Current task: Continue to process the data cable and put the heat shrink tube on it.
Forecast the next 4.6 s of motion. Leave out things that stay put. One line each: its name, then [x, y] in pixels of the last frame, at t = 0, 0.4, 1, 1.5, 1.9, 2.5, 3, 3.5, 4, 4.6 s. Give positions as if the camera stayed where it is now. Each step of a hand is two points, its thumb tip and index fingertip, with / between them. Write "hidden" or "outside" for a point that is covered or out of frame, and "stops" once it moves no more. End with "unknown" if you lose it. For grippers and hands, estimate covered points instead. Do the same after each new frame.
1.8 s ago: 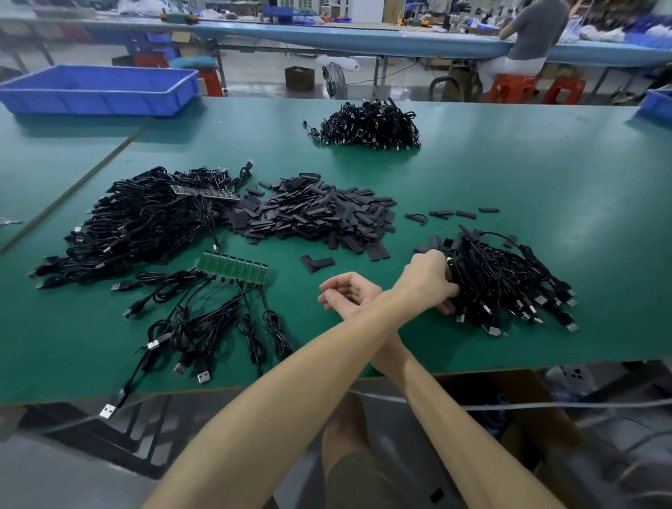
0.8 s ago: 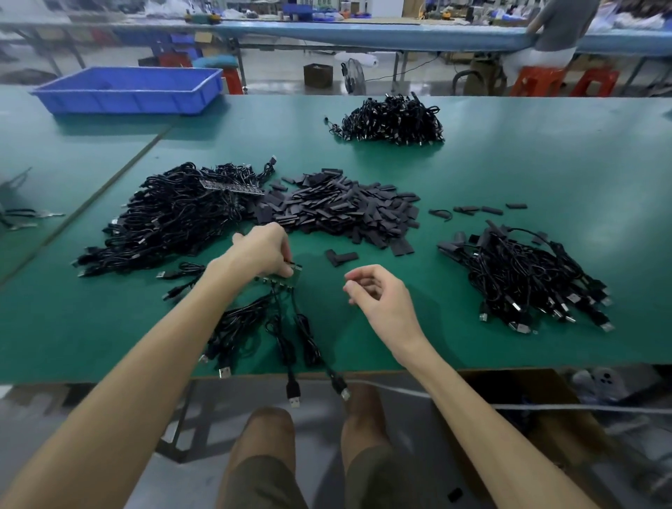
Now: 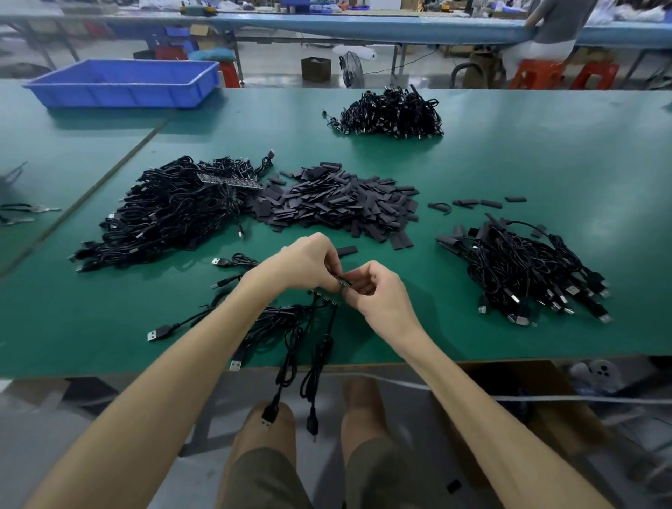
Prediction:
green circuit board strip with cables: [328, 279] [332, 282] [336, 282] [266, 295] [264, 288] [222, 277] [258, 261] stops
black USB cable with small board: [320, 355] [320, 354] [321, 350] [322, 348] [321, 352] [336, 339] [341, 337] [352, 336] [361, 332] [366, 326]
black USB cable with small board: [291, 357] [291, 358] [292, 359] [291, 362] [290, 358] [284, 336] stops
black heat shrink tube: [346, 251] [346, 251] [346, 251] [346, 251] [346, 251] [346, 251] [346, 251] [346, 251] [353, 257] [361, 265]
left hand: [340, 288]/[339, 280] [342, 283]/[340, 271] [330, 275]/[338, 270] [330, 272]/[338, 264] [336, 274]/[340, 269] [290, 260]/[287, 253] [363, 278]/[356, 281] [351, 258]/[347, 265] [353, 255]/[341, 247] [360, 266]/[354, 266]
right hand: [340, 290]/[347, 282] [340, 288]/[349, 282] [342, 288]/[350, 282] [343, 289]/[351, 283] [342, 286]/[349, 281] [369, 268]/[370, 259] [373, 264]/[378, 257] [369, 263]/[362, 267] [374, 262]/[363, 267] [377, 257]/[372, 260]

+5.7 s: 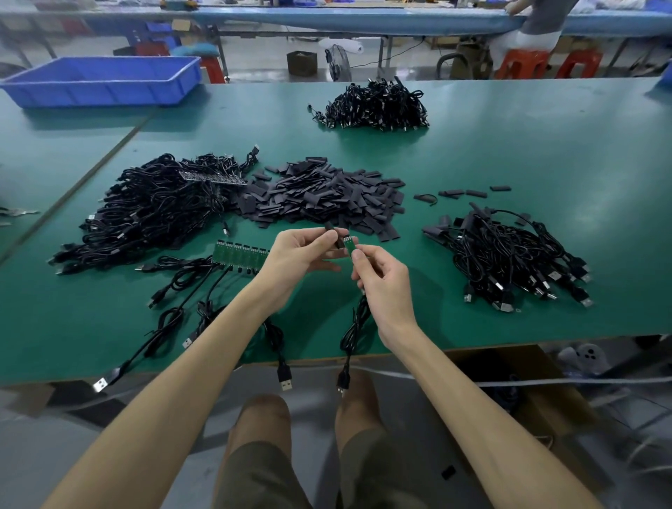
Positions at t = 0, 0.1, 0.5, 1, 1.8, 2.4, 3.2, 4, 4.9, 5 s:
black USB cable with small board: [358, 320] [359, 321] [364, 329] [363, 333] [362, 335] [362, 330] [362, 343] stops
black heat shrink tube: [335, 232] [334, 232] [332, 231] [335, 236] [336, 240] [338, 239] [323, 254] [321, 260] [318, 267] [318, 267]
left hand: [334, 236]/[345, 235] [334, 234]/[346, 234] [331, 231]/[346, 231] [336, 236]/[350, 237] [333, 246]/[346, 249] [337, 245]/[343, 245] [329, 251]/[327, 265] [329, 259]/[325, 272] [317, 266]/[323, 263] [314, 264]/[323, 263]
right hand: [357, 252]/[349, 251] [356, 252]/[345, 256] [354, 254]/[344, 272] [349, 257]/[338, 271] [347, 259]/[337, 273] [345, 256]/[340, 257] [335, 274]/[335, 281] [331, 272]/[332, 281] [327, 272]/[322, 278] [329, 272]/[322, 278]

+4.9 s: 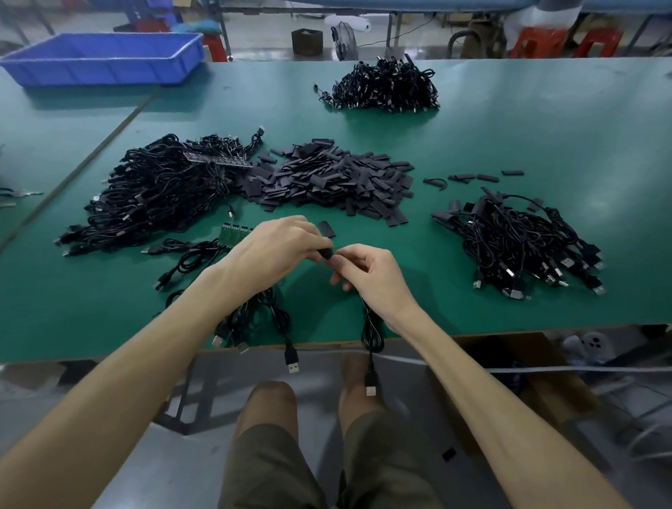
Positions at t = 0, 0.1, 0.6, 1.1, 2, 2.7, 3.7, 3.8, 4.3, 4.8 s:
black USB cable with small board: [371, 325] [371, 325] [377, 325] [376, 319] [380, 323] [382, 322] [383, 323] [382, 323] [376, 318] [372, 311]
left hand: [323, 250]/[330, 248] [320, 249]/[330, 247] [308, 257]/[330, 249] [304, 257]/[327, 249] [311, 257]/[329, 253] [315, 260]/[327, 257] [319, 266]/[330, 257] [319, 265]/[329, 262] [320, 265]/[331, 251] [319, 263]/[325, 253]

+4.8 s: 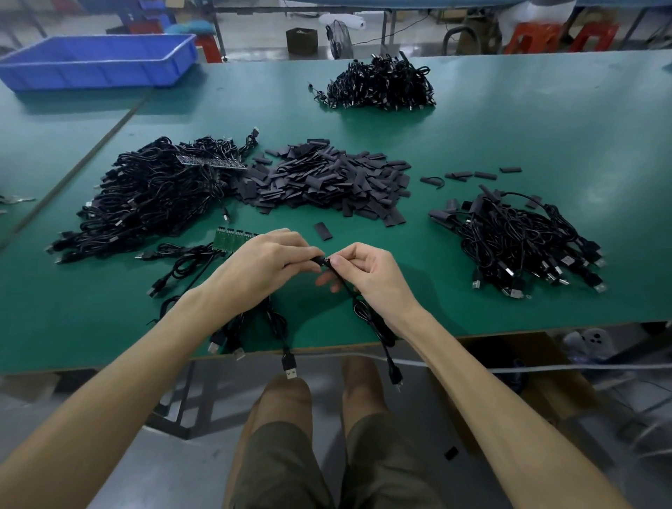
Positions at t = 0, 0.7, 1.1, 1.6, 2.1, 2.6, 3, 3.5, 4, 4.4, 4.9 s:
black heat shrink tube: [318, 260] [324, 264] [324, 264] [315, 250] [316, 243] [328, 241] [333, 240] [334, 243] [334, 248] stops
left hand: [315, 267]/[322, 257] [324, 269]/[329, 264] [322, 268]/[328, 269] [332, 261]/[330, 248] [323, 244]/[329, 239] [328, 234]/[328, 223] [331, 232]/[332, 220] [331, 237]/[321, 236] [336, 241]/[326, 235] [334, 242]/[325, 239] [335, 245]/[321, 247]

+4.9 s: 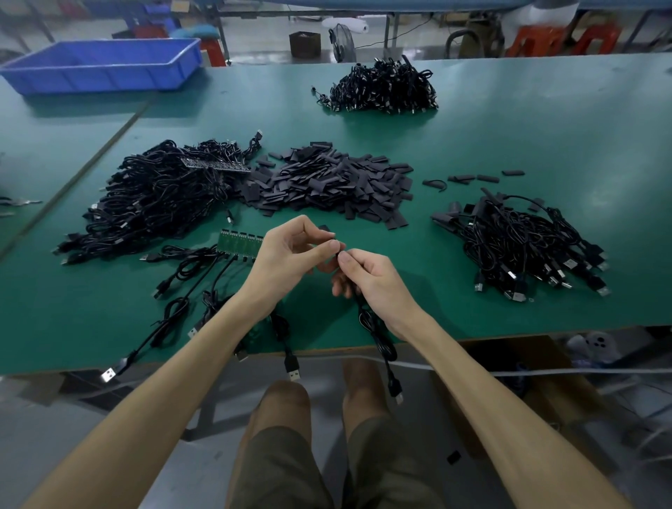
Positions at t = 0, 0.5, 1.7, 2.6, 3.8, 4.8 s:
green circuit board strip with cables: [239, 244] [239, 244] [239, 244] [239, 244] [323, 253] [325, 252]
black USB cable with small board: [372, 320] [373, 321] [383, 277] [485, 243] hidden hidden
black USB cable with small board: [280, 326] [280, 326] [280, 326] [280, 326] [290, 337] [293, 336]
black heat shrink tube: [340, 251] [341, 252] [386, 232] hidden hidden hidden
left hand: [338, 246]/[324, 248] [338, 246]/[324, 247] [384, 247]/[378, 263] [469, 226]/[477, 201] [329, 261]/[326, 257] [332, 259]/[327, 252]
right hand: [341, 253]/[327, 269] [342, 253]/[325, 270] [387, 224]/[357, 238] [361, 250]/[353, 247] [327, 262]/[341, 266] [331, 262]/[344, 266]

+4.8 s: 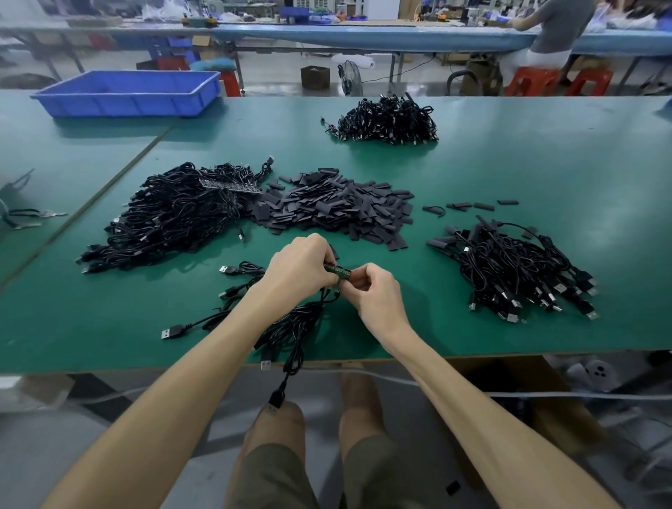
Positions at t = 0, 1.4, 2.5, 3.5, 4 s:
green circuit board strip with cables: [330, 270] [255, 254] stops
black USB cable with small board: [297, 348] [346, 285] [355, 307] stops
black heat shrink tube: [334, 253] [334, 253] [332, 255] [339, 261] [343, 263]
left hand: [336, 277]/[331, 270] [344, 267]/[337, 271] [334, 261]/[330, 255] [349, 265]/[348, 265] [347, 263]/[340, 264]
right hand: [335, 279]/[347, 283] [381, 260]/[385, 256] [373, 262]/[372, 258] [351, 265]/[363, 259] [361, 262]/[364, 258]

